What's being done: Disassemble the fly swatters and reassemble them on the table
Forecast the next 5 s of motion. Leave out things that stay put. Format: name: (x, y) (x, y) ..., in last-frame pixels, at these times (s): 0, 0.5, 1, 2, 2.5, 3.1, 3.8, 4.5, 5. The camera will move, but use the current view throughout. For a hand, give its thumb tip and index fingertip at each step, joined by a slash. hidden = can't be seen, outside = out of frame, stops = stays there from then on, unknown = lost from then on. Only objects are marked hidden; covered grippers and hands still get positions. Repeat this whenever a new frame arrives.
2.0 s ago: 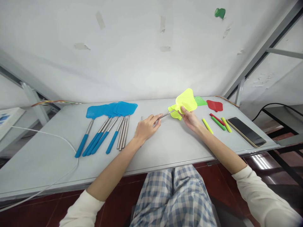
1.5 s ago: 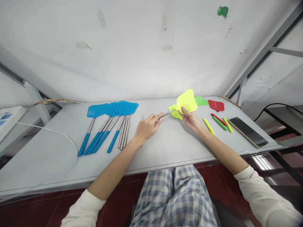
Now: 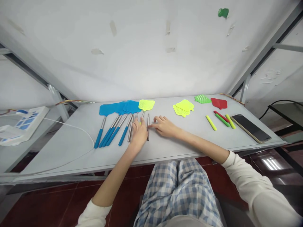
yellow swatter head: (185, 105) (185, 105) (185, 105) (183, 106) (190, 99) (192, 97) (194, 100) (185, 102) (185, 104)
metal rod: (148, 127) (163, 126) (164, 111) (157, 103) (172, 112) (172, 113) (172, 115) (171, 121) (173, 121)
yellow handle grip: (211, 123) (199, 117) (187, 111) (163, 124) (150, 125) (149, 126) (148, 130) (154, 142) (158, 142)
left hand: (143, 129)/(143, 119) (164, 124)/(161, 124) (161, 110)/(160, 111) (162, 107)/(162, 110) (170, 117)/(169, 112) (169, 117)/(169, 115) (170, 118)/(170, 115) (170, 122)/(174, 124) (173, 120)/(173, 124)
right hand: (155, 128)/(148, 128) (196, 112)/(200, 109) (188, 111)/(186, 111) (181, 109)/(186, 102) (198, 97)/(198, 104) (188, 103)/(185, 103) (186, 107)/(183, 107) (182, 110)/(178, 110) (183, 110)/(184, 118)

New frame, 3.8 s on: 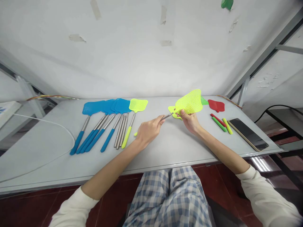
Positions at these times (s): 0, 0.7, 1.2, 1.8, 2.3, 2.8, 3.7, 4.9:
yellow swatter head: (190, 102) (180, 104) (179, 106) (179, 107) (173, 103) (143, 102) stops
metal rod: (166, 117) (163, 126) (166, 125) (163, 128) (158, 123) (141, 116) stops
yellow handle grip: (136, 134) (141, 152) (146, 152) (141, 152) (138, 147) (138, 145) (137, 141) (137, 141)
metal rod: (125, 130) (125, 130) (125, 130) (125, 130) (125, 130) (125, 130) (122, 124) (146, 116)
yellow handle grip: (228, 126) (228, 126) (228, 126) (228, 126) (228, 126) (226, 125) (223, 123) (181, 118)
left hand: (163, 121)/(164, 117) (162, 126)/(167, 128) (166, 124)/(166, 128) (162, 127)/(165, 129) (157, 124)/(160, 125) (146, 127)/(142, 115) (124, 122)/(120, 125) (144, 113)/(144, 113)
right hand: (181, 110)/(178, 109) (177, 113)/(173, 112) (178, 113)/(179, 122) (176, 115)/(175, 122) (179, 113)/(173, 120) (225, 123)/(224, 122) (225, 128)/(224, 128) (189, 116)/(185, 115)

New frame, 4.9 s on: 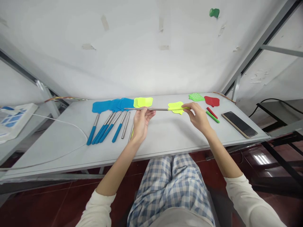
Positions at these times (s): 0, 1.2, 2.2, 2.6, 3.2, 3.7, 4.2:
yellow swatter head: (176, 107) (175, 107) (182, 89) (180, 91) (168, 88) (151, 102) (157, 103)
metal rod: (149, 109) (156, 94) (164, 102) (163, 105) (159, 106) (153, 115) (155, 115)
yellow handle grip: (178, 109) (146, 107) (151, 111) (152, 113) (150, 123) (153, 129) (154, 129)
left hand: (147, 108)/(147, 108) (155, 102)/(156, 101) (158, 109)/(160, 105) (159, 111)/(161, 107) (151, 110)/(155, 108) (131, 128)/(130, 126) (130, 127)/(129, 124)
right hand: (186, 109)/(182, 108) (171, 112)/(178, 105) (183, 94)/(184, 89) (179, 95)/(178, 92) (170, 91)/(169, 93) (155, 102)/(159, 98) (184, 103)/(185, 102)

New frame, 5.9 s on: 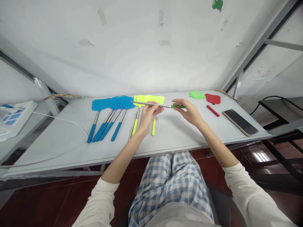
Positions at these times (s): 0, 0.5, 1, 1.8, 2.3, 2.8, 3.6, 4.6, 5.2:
green swatter head: (197, 95) (197, 95) (195, 94) (186, 96) (185, 101) (185, 104) (188, 104) (186, 102) (162, 100)
metal rod: (151, 104) (151, 107) (156, 95) (158, 105) (159, 106) (160, 110) (162, 110) (166, 116) (162, 111)
green handle grip: (178, 107) (171, 108) (142, 106) (141, 109) (140, 112) (138, 115) (140, 115) (152, 123) (158, 125)
left hand: (159, 105)/(157, 104) (164, 107)/(163, 107) (152, 105)/(151, 105) (150, 109)/(151, 106) (148, 110)/(150, 106) (149, 113)/(151, 110) (150, 113)/(152, 111) (162, 120)/(163, 124) (168, 118)/(165, 112)
right hand: (175, 109)/(172, 103) (165, 109)/(163, 106) (190, 94)/(197, 94) (185, 95)/(183, 93) (183, 102)/(183, 100) (182, 106)/(185, 105) (185, 105)/(188, 104) (184, 105)/(185, 99) (186, 107)/(184, 107)

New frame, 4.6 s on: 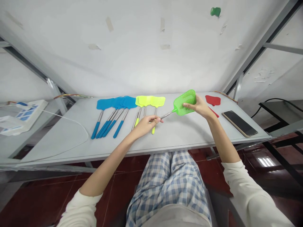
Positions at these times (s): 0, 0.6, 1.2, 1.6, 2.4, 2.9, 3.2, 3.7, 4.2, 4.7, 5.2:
green swatter head: (185, 102) (162, 100) stops
green handle grip: (151, 122) (156, 124) (161, 126) stops
metal rod: (134, 122) (134, 122) (134, 122) (130, 126) (141, 89) (153, 96) (154, 95) (153, 94) (151, 94) (152, 97) (149, 95)
red handle grip: (215, 113) (215, 113) hidden hidden (179, 100) (174, 102) (175, 103) (175, 104) (174, 104) (171, 106) (143, 105)
left hand: (161, 119)/(162, 123) (168, 118)/(165, 112) (136, 123)/(134, 121) (130, 125)/(131, 123) (141, 93)/(138, 93) (153, 99)/(151, 101) (153, 101)/(150, 101) (154, 99)/(151, 100) (153, 99)/(150, 100) (164, 103)/(162, 103) (154, 106)/(156, 103)
right hand: (182, 105)/(184, 100) (185, 107)/(183, 107) (207, 107)/(207, 105) unknown

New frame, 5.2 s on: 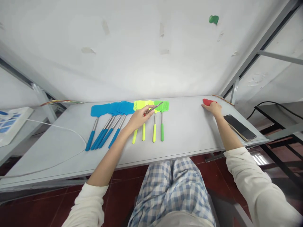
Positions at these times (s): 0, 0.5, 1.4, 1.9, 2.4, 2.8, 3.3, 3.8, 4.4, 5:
yellow swatter head: (137, 105) (137, 105) (137, 105) (137, 105) (137, 105) (137, 105) (137, 105) (137, 105) (130, 107) (101, 106)
metal rod with yellow grip: (135, 133) (135, 133) (135, 133) (135, 133) (135, 133) (135, 133) (135, 133) (135, 133) (133, 124) hidden
yellow swatter head: (143, 103) (143, 103) (143, 103) (143, 103) (143, 103) (143, 103) (143, 103) (143, 103) (132, 106) (104, 105)
yellow swatter head: (151, 103) (151, 103) (151, 103) (151, 103) (151, 103) (151, 103) (151, 103) (151, 103) (134, 106) (107, 106)
green swatter head: (162, 106) (162, 106) (162, 106) (162, 106) (162, 106) (162, 106) (162, 106) (162, 106) (138, 107) (113, 107)
green handle grip: (162, 132) (162, 132) (162, 132) (162, 132) (162, 132) (162, 132) (162, 132) (162, 132) (140, 141) (110, 141)
red swatter head: (209, 102) (182, 99) (183, 99) (184, 101) (184, 101) (184, 100) (179, 94) (169, 103) (148, 106) (124, 105)
metal rod: (156, 107) (162, 109) (164, 108) (165, 110) (165, 113) (169, 116) (179, 110) (173, 114) (150, 120) (124, 119)
red handle grip: (145, 113) (138, 114) (138, 116) (137, 119) (143, 127) (148, 135) (179, 125) (176, 127) (153, 132) (123, 131)
bunch of blue fly swatters: (108, 121) (108, 121) (108, 121) (108, 121) (108, 121) (108, 121) (108, 121) (108, 121) (108, 121) (91, 125)
left hand: (156, 112)/(157, 109) (162, 113)/(163, 110) (161, 111)/(163, 107) (161, 112)/(163, 109) (164, 115)/(166, 116) (168, 116)/(171, 119) (176, 113)/(176, 113) (176, 119)/(179, 113) (153, 124)/(158, 118) (126, 121)/(131, 117)
right hand: (202, 106)/(214, 104) (188, 99)/(186, 101) (180, 105)/(181, 103) (180, 106)/(181, 104) (179, 108)/(180, 108) (182, 107)/(182, 107) (175, 107)/(178, 105) (185, 107)/(182, 109) (187, 111)/(184, 113) (186, 112)/(183, 114)

